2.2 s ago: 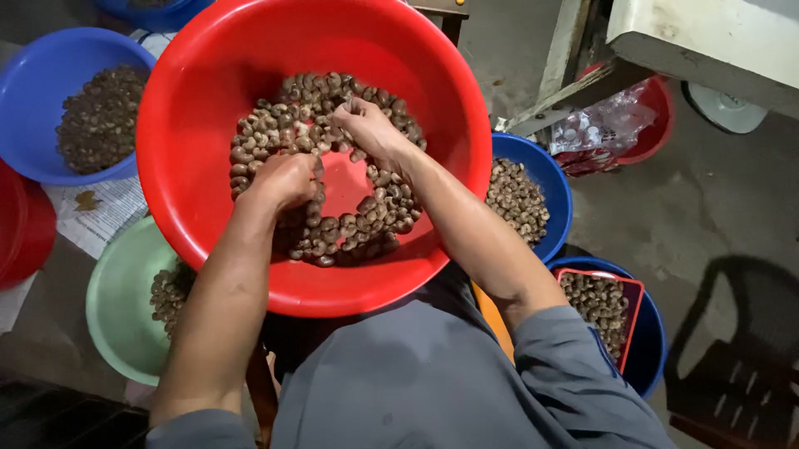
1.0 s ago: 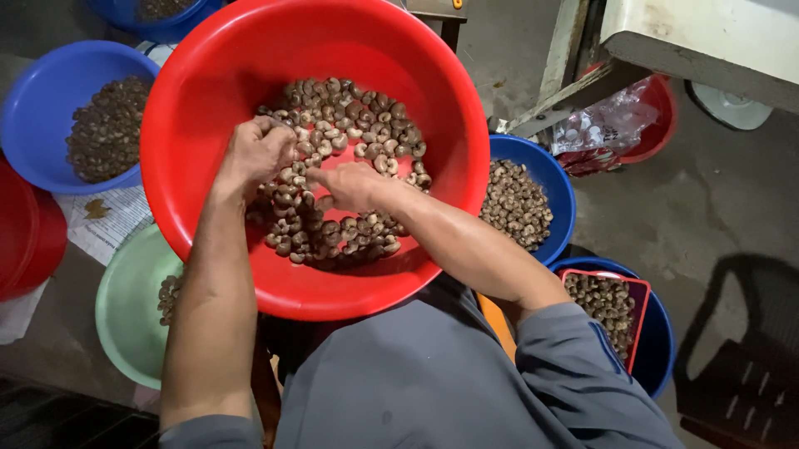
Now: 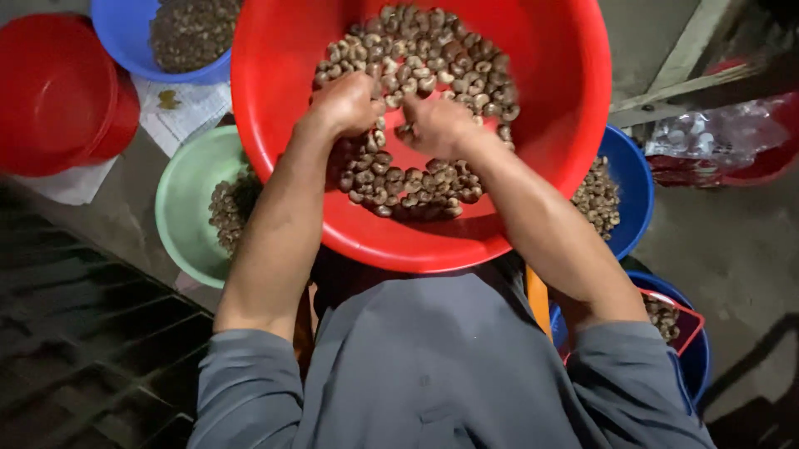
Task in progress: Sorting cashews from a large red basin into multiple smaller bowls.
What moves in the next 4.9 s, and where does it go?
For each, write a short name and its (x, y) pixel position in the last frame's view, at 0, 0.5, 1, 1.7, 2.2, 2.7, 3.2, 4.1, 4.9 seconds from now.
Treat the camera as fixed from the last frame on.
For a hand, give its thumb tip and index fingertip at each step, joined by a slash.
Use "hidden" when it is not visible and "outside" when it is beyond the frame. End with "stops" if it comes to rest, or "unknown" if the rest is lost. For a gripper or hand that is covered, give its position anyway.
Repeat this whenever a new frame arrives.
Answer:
handful of cashews: hidden (452, 68) (453, 70) (455, 72) (457, 74) (461, 71) (438, 74) (411, 78) (399, 84)
left hand: (379, 111)/(375, 106) (373, 137)/(372, 138) (384, 138)/(378, 144) (383, 54)/(395, 67) (387, 99)/(381, 105) (388, 99)/(375, 117) (441, 74)/(424, 95) (422, 80)/(419, 97) (416, 58)/(405, 82)
right hand: (406, 136)/(415, 118) (460, 32)/(447, 22) (434, 43)/(434, 67) (448, 125)/(461, 131) (458, 47)/(443, 56) (464, 15)/(452, 46) outside/(441, 18) (408, 47)/outside (403, 54)/outside

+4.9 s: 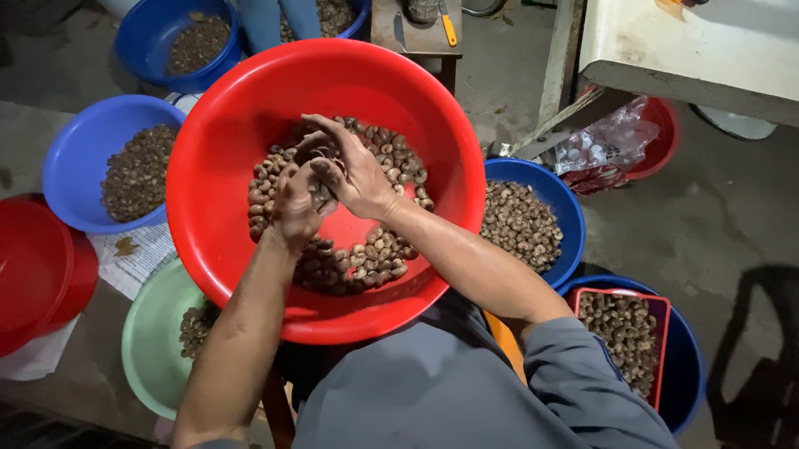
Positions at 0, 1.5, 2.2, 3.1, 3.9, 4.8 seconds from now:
handful of cashews: (321, 182) (131, 237) (212, 343) hidden hidden hidden
left hand: (333, 160)/(330, 178) (116, 219)/(105, 204) (197, 330)/(209, 333) (314, 210)/(317, 214) (300, 199)/(298, 191) (294, 165)/(292, 164)
right hand: (313, 162)/(306, 117) (338, 147)/(326, 130) (356, 159)/(346, 153) (360, 175)/(349, 163) (329, 205)/(330, 195) (331, 202)/(331, 194)

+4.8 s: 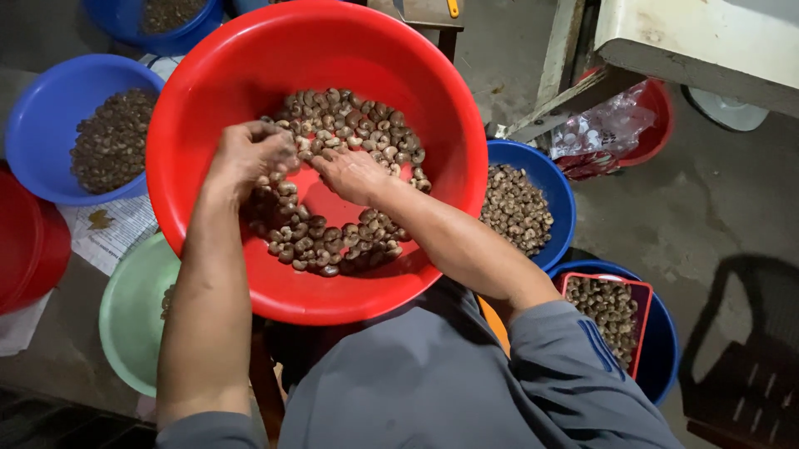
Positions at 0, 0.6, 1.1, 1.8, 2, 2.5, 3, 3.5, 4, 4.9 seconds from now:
left hand: (284, 136)/(282, 134) (277, 142)/(279, 149) (292, 151)/(314, 162) (303, 174)/(304, 172) (312, 183)/(304, 183) (300, 137)/(297, 136) (272, 113)/(280, 130) (288, 160)/(287, 166) (298, 145)/(288, 152) (297, 103)/(319, 112)
right hand: (324, 176)/(325, 168) (360, 100)/(355, 114) (358, 112)/(358, 122) (343, 202)/(356, 184) (344, 197)/(351, 174) (351, 163)/(337, 157) (347, 183)/(330, 164) (347, 127)/(343, 126) (337, 118)/(338, 122) (302, 119)/(304, 80)

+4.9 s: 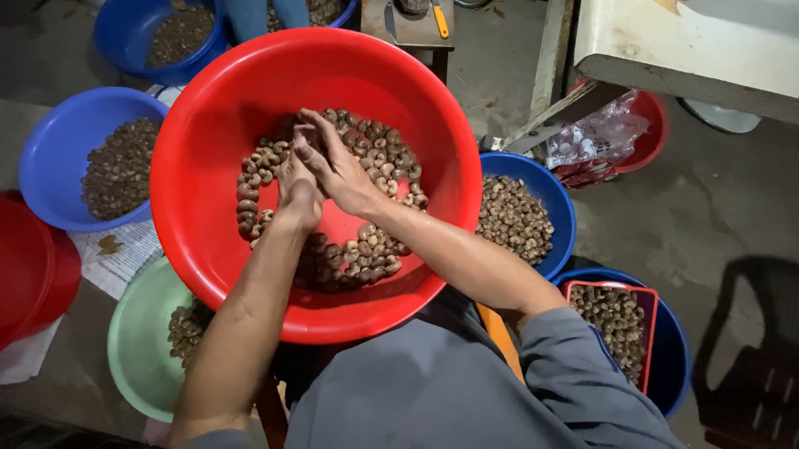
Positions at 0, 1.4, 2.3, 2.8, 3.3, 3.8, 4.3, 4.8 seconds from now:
handful of cashews: (308, 152) (120, 273) hidden hidden hidden hidden hidden hidden
left hand: (294, 130)/(316, 137) (76, 258)/(106, 257) (80, 229)/(76, 214) (284, 231)/(296, 217) (320, 201)/(325, 193) (323, 204)/(323, 202) (312, 225)/(310, 219) (275, 182)/(285, 181)
right hand: (298, 146)/(301, 109) (306, 155)/(302, 125) (354, 151)/(374, 158) (373, 185)/(371, 156) (360, 176)/(368, 160) (352, 205)/(347, 189) (321, 174)/(332, 157) (315, 195)/(325, 186)

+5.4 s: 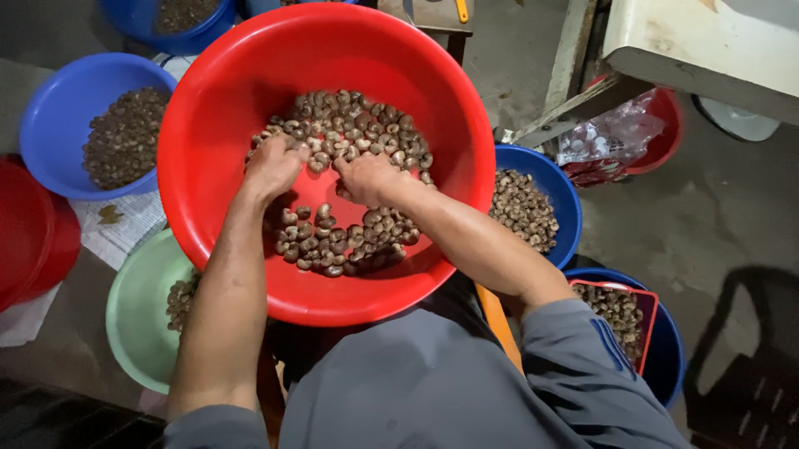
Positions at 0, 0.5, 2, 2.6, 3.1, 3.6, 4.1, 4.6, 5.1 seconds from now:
handful of cashews: hidden hidden hidden hidden (329, 149) (317, 152) (308, 148) (295, 146) (278, 142)
left hand: (302, 156)/(303, 154) (314, 170)/(319, 160) (294, 131)/(296, 139) (335, 155)/(327, 148) (338, 160)/(326, 148) (331, 149)/(328, 135) (324, 134)/(322, 125) (306, 132)/(296, 120) (285, 118)/(270, 107)
right hand: (343, 196)/(349, 175) (373, 97)/(373, 115) (327, 136)/(336, 146) (345, 123)/(343, 125) (329, 126)/(328, 133) (311, 133)/(318, 129) (303, 120)/(307, 114) (326, 117)/(319, 120) (319, 125)/(313, 157)

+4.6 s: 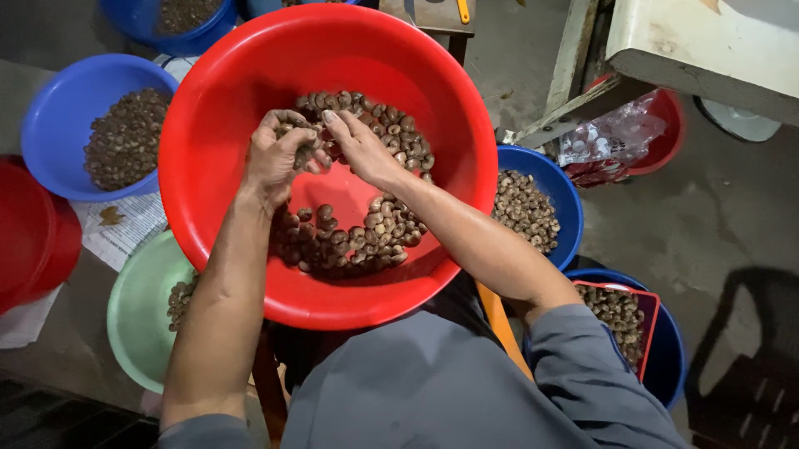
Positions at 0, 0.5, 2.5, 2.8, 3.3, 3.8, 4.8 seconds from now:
handful of cashews: (300, 147) (283, 143) hidden hidden hidden hidden hidden
left hand: (310, 132)/(301, 121) (290, 119)/(275, 108) (154, 325)/(141, 312) (160, 183)/(147, 166) (277, 195)/(270, 179) (282, 200)/(280, 195) (293, 205)/(296, 200)
right hand: (331, 117)/(323, 120) (324, 126)/(317, 158) (353, 193)/(349, 191) (340, 195)/(334, 193) (336, 221)/(319, 204) (337, 223)/(322, 203) (332, 229)/(327, 206)

